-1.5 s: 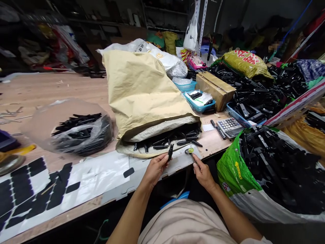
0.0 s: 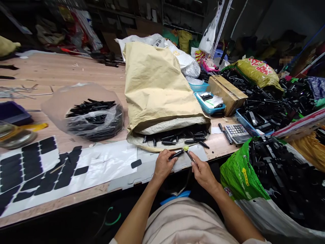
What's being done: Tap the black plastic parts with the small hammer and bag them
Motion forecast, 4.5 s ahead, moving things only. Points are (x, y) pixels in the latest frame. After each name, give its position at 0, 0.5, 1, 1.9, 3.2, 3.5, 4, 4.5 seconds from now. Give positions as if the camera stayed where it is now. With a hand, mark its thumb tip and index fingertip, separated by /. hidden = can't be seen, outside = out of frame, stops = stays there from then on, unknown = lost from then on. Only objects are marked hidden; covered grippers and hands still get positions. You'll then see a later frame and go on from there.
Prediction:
small hammer with yellow-green head: (188, 152) (196, 153) (196, 154) (191, 154) (196, 154) stops
black plastic part: (177, 155) (182, 170) hidden hidden hidden hidden hidden hidden
black plastic part: hidden hidden hidden (179, 156) (179, 156) (181, 181) hidden hidden
left hand: (175, 157)/(176, 153) (177, 173)/(180, 169) (183, 170)/(187, 166) (178, 157)/(178, 153) (179, 156)/(179, 153) (177, 185)/(180, 179) (190, 158)/(193, 158) (199, 143)/(201, 144)
right hand: (193, 163)/(188, 152) (200, 164)/(196, 153) (199, 164)/(196, 153) (196, 165)/(192, 153) (200, 165)/(196, 155) stops

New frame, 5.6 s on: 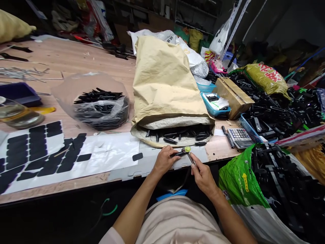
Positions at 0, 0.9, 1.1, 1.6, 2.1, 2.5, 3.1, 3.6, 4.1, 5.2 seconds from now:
small hammer with yellow-green head: (189, 153) (196, 154) (201, 155) (200, 155) (201, 155) (201, 154) (200, 154) (201, 154) (201, 155) (196, 155)
black plastic part: (179, 154) (182, 153) (182, 151) (173, 148) (174, 149) (173, 151) (171, 154) (173, 157) hidden hidden
black plastic part: (201, 144) (201, 144) (201, 144) (201, 144) (201, 144) (201, 144) (201, 144) (201, 144) (201, 144) (181, 152)
left hand: (179, 156)/(180, 153) (180, 156)/(180, 154) (179, 154)/(180, 152) (172, 152)/(172, 154) (172, 155)/(176, 152) (174, 156)/(175, 155) (177, 157)/(176, 155) (181, 165)/(179, 163) (178, 186)/(179, 182) (181, 154)/(182, 150)
right hand: (193, 165)/(190, 153) (199, 165)/(196, 154) (204, 166)/(201, 156) (203, 166)/(201, 156) (203, 166)/(201, 156) (203, 166)/(201, 156) (203, 166)/(201, 155) (203, 166)/(201, 156) (203, 166)/(200, 155) (200, 167)/(197, 156)

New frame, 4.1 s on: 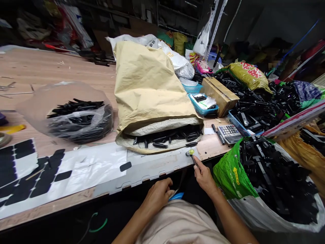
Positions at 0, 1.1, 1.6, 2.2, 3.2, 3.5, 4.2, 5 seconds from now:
small hammer with yellow-green head: (192, 155) (187, 157) (176, 158) (189, 151) (192, 152) (192, 152) (192, 152) (175, 160)
black plastic part: (191, 144) (172, 156) (170, 156) (173, 155) hidden hidden hidden hidden
black plastic part: hidden hidden hidden hidden hidden (169, 139) (170, 158) (167, 159)
left hand: (171, 191)/(173, 187) (172, 158)/(173, 153) (171, 157)/(173, 155) (172, 157)/(173, 154) (173, 193)/(178, 189) (174, 141)/(175, 137) (170, 160)/(170, 156) (170, 160)/(170, 157)
right hand: (195, 166)/(192, 156) (192, 167)/(188, 157) (183, 168)/(177, 157) (192, 162)/(190, 151) (195, 163)/(192, 152) (195, 163)/(192, 152) (195, 163)/(192, 152) (180, 171)/(175, 159)

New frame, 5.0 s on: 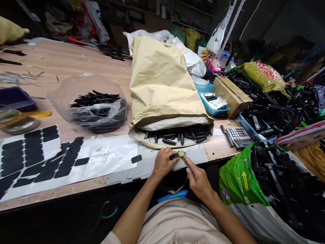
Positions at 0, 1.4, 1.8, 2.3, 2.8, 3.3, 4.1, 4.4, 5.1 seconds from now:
small hammer with yellow-green head: (183, 158) (202, 148) (202, 148) (202, 148) (201, 149) (175, 158) (198, 151) stops
black plastic part: (175, 156) (177, 173) hidden hidden hidden hidden hidden hidden hidden
black plastic part: (182, 139) (182, 139) (182, 139) (181, 138) (174, 155) (174, 154) (172, 150) (173, 156) hidden
left hand: (178, 157)/(178, 154) (178, 173)/(179, 169) (177, 178)/(178, 176) (182, 142)/(179, 142) (173, 157)/(172, 153) (172, 157)/(172, 155) (168, 151)/(170, 156) (170, 155)/(176, 163) (175, 168)/(175, 167)
right hand: (188, 170)/(184, 157) (205, 159)/(203, 148) (205, 158)/(203, 148) (204, 159)/(202, 148) (204, 159)/(202, 149) (183, 168)/(177, 157) (201, 162)/(199, 152) stops

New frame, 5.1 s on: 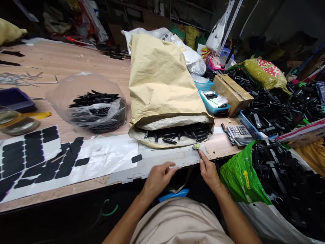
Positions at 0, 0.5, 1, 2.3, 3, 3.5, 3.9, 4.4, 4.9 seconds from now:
small hammer with yellow-green head: (199, 149) (198, 150) (197, 149) (188, 156) (200, 148) stops
black plastic part: (156, 138) (152, 137) (178, 156) (179, 155) (176, 191) hidden hidden hidden hidden
black plastic part: (169, 136) (169, 136) (169, 136) (169, 136) (169, 136) (169, 136) (169, 134) (163, 135) (174, 156)
left hand: (175, 167)/(175, 166) (155, 138)/(150, 140) (178, 158)/(177, 154) (179, 159)/(178, 157) (176, 194)/(176, 194) (176, 159)/(176, 158) (168, 136)/(166, 134) (166, 137)/(162, 134) (174, 158)/(174, 157)
right hand: (201, 161)/(198, 150) (201, 161)/(198, 150) (200, 160)/(198, 150) (193, 166)/(189, 155) (204, 159)/(201, 148) stops

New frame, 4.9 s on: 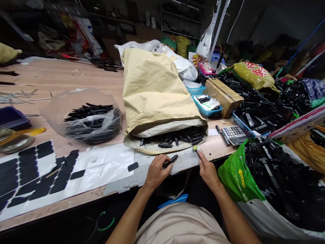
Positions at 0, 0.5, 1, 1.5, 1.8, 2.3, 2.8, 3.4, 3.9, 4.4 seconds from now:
small hammer with yellow-green head: (197, 151) (185, 155) (177, 158) (198, 151) (199, 150) (199, 150) (198, 150) (198, 151) (177, 161) (183, 159)
black plastic part: (171, 161) (172, 160) (170, 160) (172, 161) (173, 169) hidden hidden hidden hidden hidden
black plastic part: (142, 142) (142, 142) (142, 142) (142, 142) (142, 142) (142, 142) (141, 142) (173, 160) stops
left hand: (170, 163)/(170, 162) (173, 162)/(174, 158) (172, 162)/(173, 159) (172, 162)/(173, 159) (173, 170)/(175, 167) (172, 178)/(175, 173) (145, 141)/(142, 143) (174, 161)/(173, 159) stops
right hand: (201, 162)/(198, 151) (190, 167)/(186, 155) (183, 170)/(179, 158) (201, 160)/(199, 151) (202, 160)/(200, 151) (202, 160)/(199, 151) (202, 161)/(199, 150) (202, 161)/(199, 151) (184, 172)/(178, 160) (188, 168)/(183, 158)

